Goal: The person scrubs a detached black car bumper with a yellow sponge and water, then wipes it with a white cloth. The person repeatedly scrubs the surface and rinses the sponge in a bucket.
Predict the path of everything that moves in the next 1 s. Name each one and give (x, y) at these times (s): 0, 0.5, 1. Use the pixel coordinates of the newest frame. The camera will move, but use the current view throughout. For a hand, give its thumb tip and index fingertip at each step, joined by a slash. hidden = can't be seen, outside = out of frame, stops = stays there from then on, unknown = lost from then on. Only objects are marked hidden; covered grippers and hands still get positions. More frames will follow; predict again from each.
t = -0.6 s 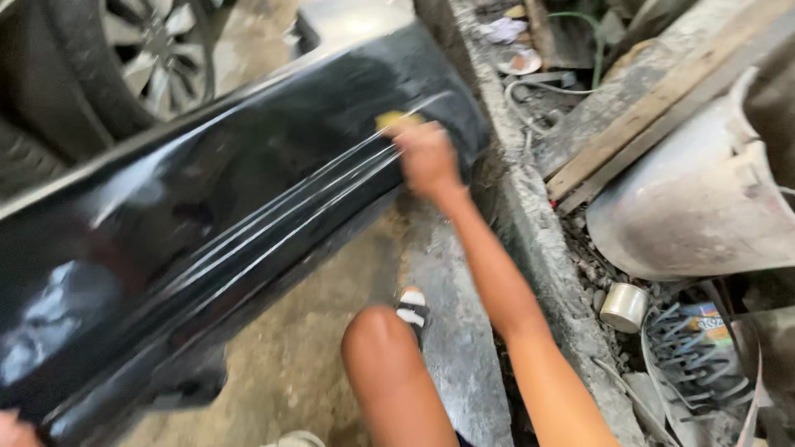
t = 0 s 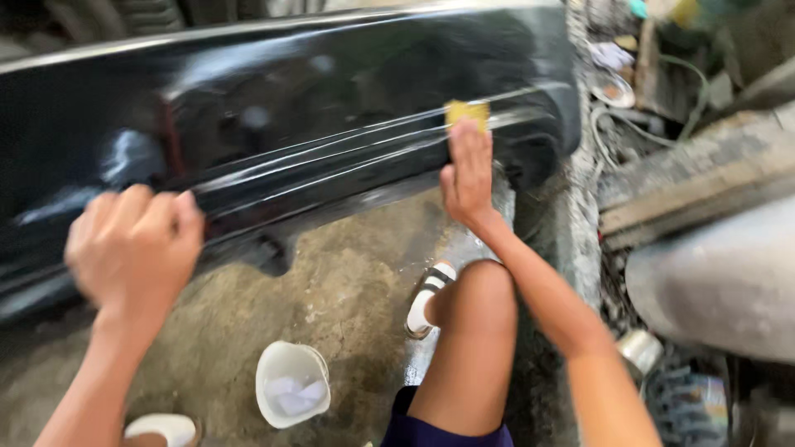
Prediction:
yellow sponge: (467, 118) (275, 238) (291, 311)
left hand: (175, 208)/(164, 228) (216, 230)/(208, 230) (298, 305)/(286, 292)
right hand: (439, 164)/(451, 124) (282, 268)/(255, 257) (298, 298)/(286, 287)

